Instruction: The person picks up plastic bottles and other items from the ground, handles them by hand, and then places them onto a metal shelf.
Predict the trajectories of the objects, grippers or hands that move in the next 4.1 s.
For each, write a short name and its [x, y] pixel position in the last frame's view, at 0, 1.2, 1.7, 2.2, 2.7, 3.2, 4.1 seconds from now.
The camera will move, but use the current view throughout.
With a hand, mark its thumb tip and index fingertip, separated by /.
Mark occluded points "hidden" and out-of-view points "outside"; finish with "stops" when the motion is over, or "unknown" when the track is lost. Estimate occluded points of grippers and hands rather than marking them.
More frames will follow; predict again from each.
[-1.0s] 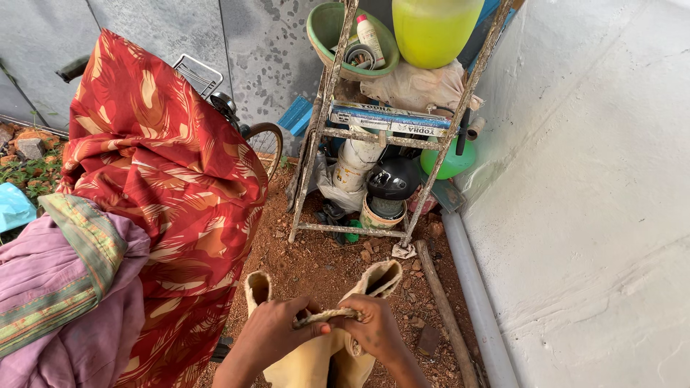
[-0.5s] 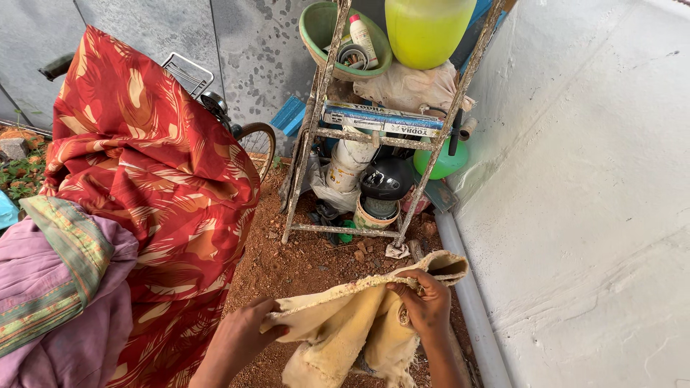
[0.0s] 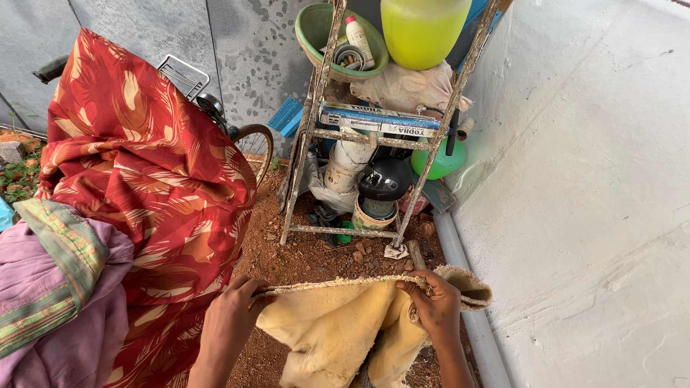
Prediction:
frayed beige cloth with plaid patch: [350, 321] [311, 296] [296, 313] [291, 311] [292, 307] [298, 301] [305, 314]
left hand: [269, 299]/[263, 283] [350, 305]/[332, 272] [344, 312]/[343, 297] [329, 312]/[329, 301] [331, 310]/[332, 299] [337, 301]/[329, 291] [338, 295]/[340, 288]
right hand: [403, 286]/[406, 276] [349, 263]/[347, 264] [343, 271]/[344, 269] [339, 319]/[341, 288] [345, 310]/[342, 306] [349, 300]/[345, 299] [366, 309]/[359, 307]

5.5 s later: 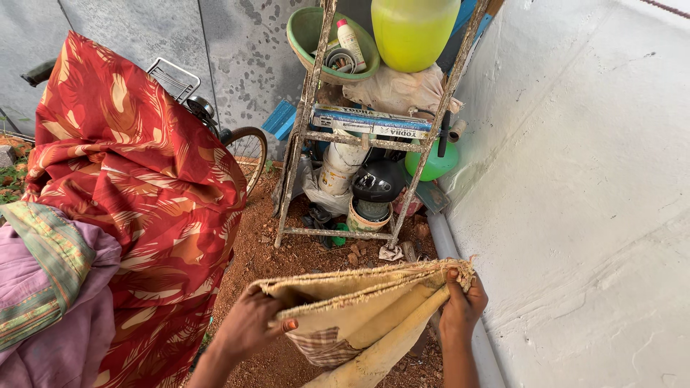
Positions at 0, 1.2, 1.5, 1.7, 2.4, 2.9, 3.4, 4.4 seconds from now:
frayed beige cloth with plaid patch: [356, 316] [326, 308] [319, 305] [321, 306] [326, 319] [323, 308] [304, 310] [320, 304]
left hand: [296, 320]/[278, 321] [246, 266]/[250, 246] [228, 269]/[238, 253] [233, 270]/[233, 249] [313, 269]/[310, 257] [258, 250]/[255, 246] [228, 240]/[241, 242] [291, 250]/[305, 256]
right hand: [453, 272]/[452, 267] [431, 261]/[438, 267] [431, 254]/[435, 260] [434, 247]/[429, 249] [353, 279]/[362, 239] [425, 252]/[427, 247] [374, 330]/[373, 263] [341, 276]/[355, 253]

